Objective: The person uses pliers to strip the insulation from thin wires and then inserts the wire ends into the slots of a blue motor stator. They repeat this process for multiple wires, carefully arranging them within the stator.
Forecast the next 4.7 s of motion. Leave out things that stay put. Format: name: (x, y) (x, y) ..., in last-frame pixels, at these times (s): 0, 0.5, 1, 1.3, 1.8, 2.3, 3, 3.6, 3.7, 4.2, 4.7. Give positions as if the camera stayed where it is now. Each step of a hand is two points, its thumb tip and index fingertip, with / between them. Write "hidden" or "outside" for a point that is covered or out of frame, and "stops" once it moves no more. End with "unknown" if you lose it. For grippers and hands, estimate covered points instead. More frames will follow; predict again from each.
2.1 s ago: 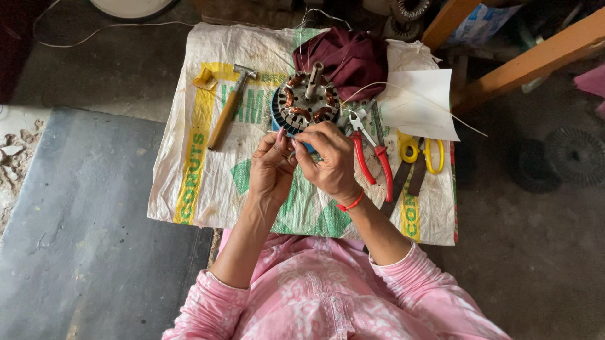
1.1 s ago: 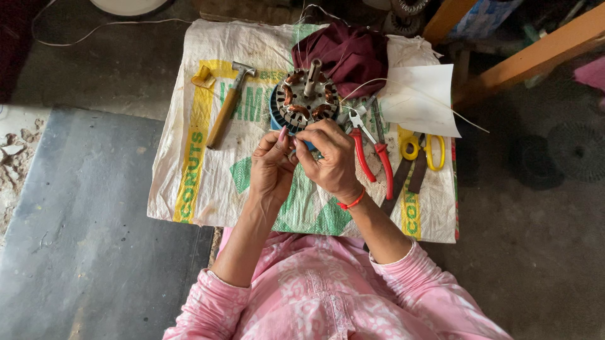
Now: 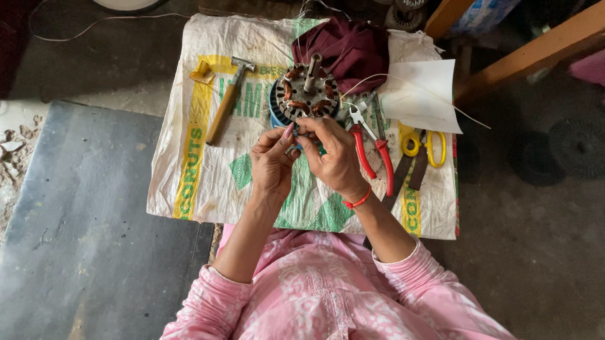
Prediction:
left hand: (287, 134)/(288, 129) (284, 132)/(284, 128) (288, 130)/(287, 126) (284, 127)/(281, 125) (289, 124)/(285, 123) (301, 126)/(297, 126) (308, 132)/(309, 126) (309, 124)/(302, 111) (309, 133)/(295, 115) (300, 148)/(279, 130) (301, 146)/(284, 127)
right hand: (297, 136)/(298, 120) (304, 131)/(306, 120) (302, 133)/(303, 111) (303, 126)/(304, 109) (304, 127)/(305, 107) (312, 132)/(312, 109) (324, 133)/(329, 137) (328, 110)/(333, 114) (330, 107)/(333, 106) (309, 116)/(311, 112) (311, 110)/(315, 108)

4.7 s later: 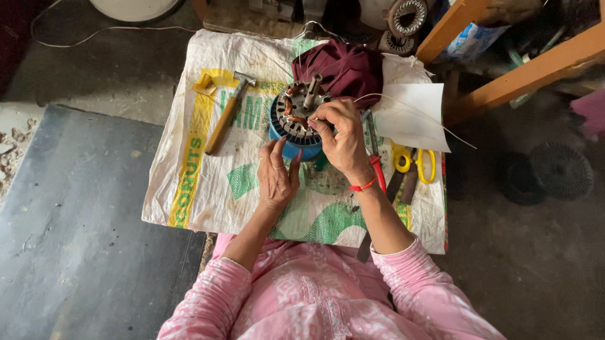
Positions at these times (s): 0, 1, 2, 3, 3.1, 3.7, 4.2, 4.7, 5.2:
left hand: (298, 154)/(282, 136) (312, 117)/(311, 106) (310, 117)/(310, 113) (307, 118)/(308, 112) (306, 118)/(308, 111) (286, 160)/(283, 157) (260, 156)/(260, 155) (277, 158)/(272, 149) (272, 165)/(270, 164)
right hand: (310, 120)/(313, 118) (313, 128)/(310, 119) (311, 128)/(314, 122) (310, 129)/(312, 124) (310, 128)/(312, 123) (326, 167)/(332, 159) (311, 175)/(317, 175) (314, 164)/(319, 164) (324, 162)/(325, 163)

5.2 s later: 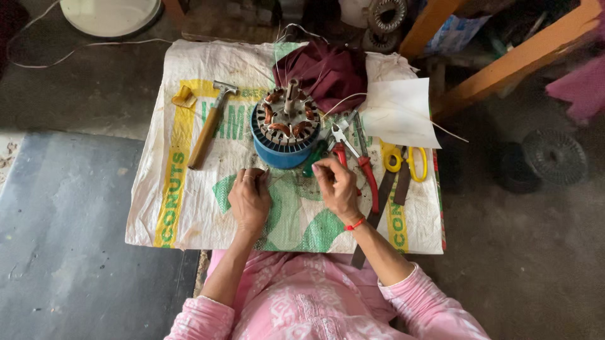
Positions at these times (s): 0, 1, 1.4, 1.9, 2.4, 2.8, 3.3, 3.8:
left hand: (263, 174)/(261, 172) (263, 171)/(259, 172) (263, 173)/(261, 173) (260, 173)/(259, 173) (261, 170)/(260, 174) (275, 164)/(277, 165) (276, 156)/(280, 154) (273, 156)/(276, 150)
right hand: (315, 168)/(316, 168) (318, 135)/(326, 126) (322, 154)/(327, 156) (327, 196)/(335, 199) (343, 153)/(346, 134) (311, 161)/(310, 155) (300, 168)/(302, 164) (292, 169)/(296, 165)

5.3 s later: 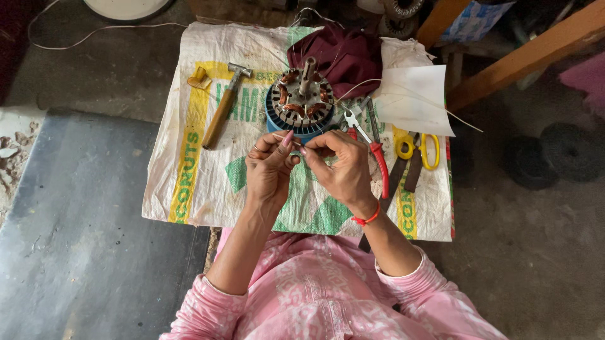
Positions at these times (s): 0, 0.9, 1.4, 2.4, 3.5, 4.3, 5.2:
short white insulation sleeve: (281, 138) (284, 139) (287, 139) (285, 138) (302, 132) (307, 124) hidden
left hand: (287, 141)/(289, 134) (293, 142)/(289, 137) (296, 143)/(289, 140) (294, 141)/(289, 138) (295, 141)/(292, 144) (300, 140)/(294, 140) (316, 157)/(320, 150)
right hand: (306, 150)/(310, 147) (308, 150)/(314, 150) (305, 152)/(310, 149) (307, 154)/(313, 152) (305, 151)/(310, 146) (313, 144)/(311, 139) (327, 160)/(329, 153)

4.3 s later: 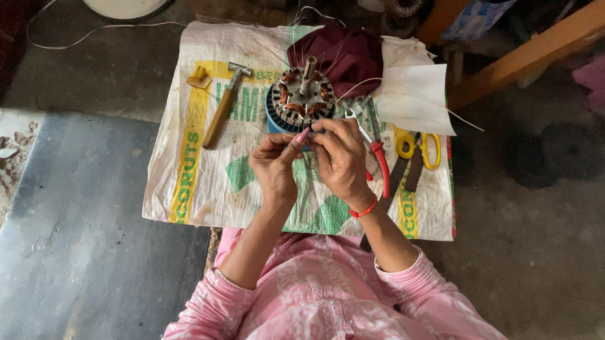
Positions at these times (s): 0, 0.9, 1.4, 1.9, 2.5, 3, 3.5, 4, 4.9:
short white insulation sleeve: (307, 121) hidden hidden hidden (307, 112) (308, 108) (309, 112) hidden hidden
left hand: (300, 137)/(294, 138) (316, 154)/(320, 146) (315, 132)/(315, 128) (312, 124)/(304, 112) (296, 144)/(286, 142) (296, 143)/(290, 144) (296, 142)/(290, 143) (280, 144)/(269, 122) (278, 118)/(265, 95)
right hand: (313, 140)/(311, 136) (327, 157)/(329, 150) (338, 149)/(343, 152) (341, 135)/(347, 135) (314, 124)/(317, 121) (310, 114)/(315, 114) (318, 124)/(324, 124) (335, 121)/(338, 117) (326, 123)/(323, 123)

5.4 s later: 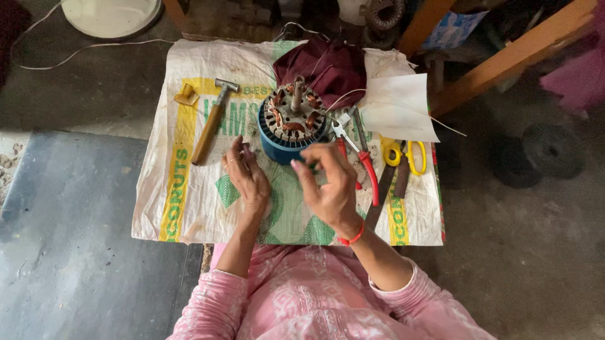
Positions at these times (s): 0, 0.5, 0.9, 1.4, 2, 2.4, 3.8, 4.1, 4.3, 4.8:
left hand: (245, 152)/(241, 139) (262, 168)/(255, 156) (279, 172)/(272, 172) (277, 171)/(271, 172) (262, 170)/(266, 168) (274, 160)/(276, 162) (276, 144)/(279, 140) (276, 143)/(280, 140) (277, 143)/(282, 140) (285, 148)/(286, 148)
right hand: (297, 160)/(303, 158) (308, 131)/(318, 133) (317, 162)/(327, 164) (323, 179)/(332, 180) (316, 148)/(311, 131) (303, 155)/(302, 151) (303, 166)/(309, 168) (306, 166)/(313, 168) (306, 166)/(313, 168) (304, 161)/(312, 164)

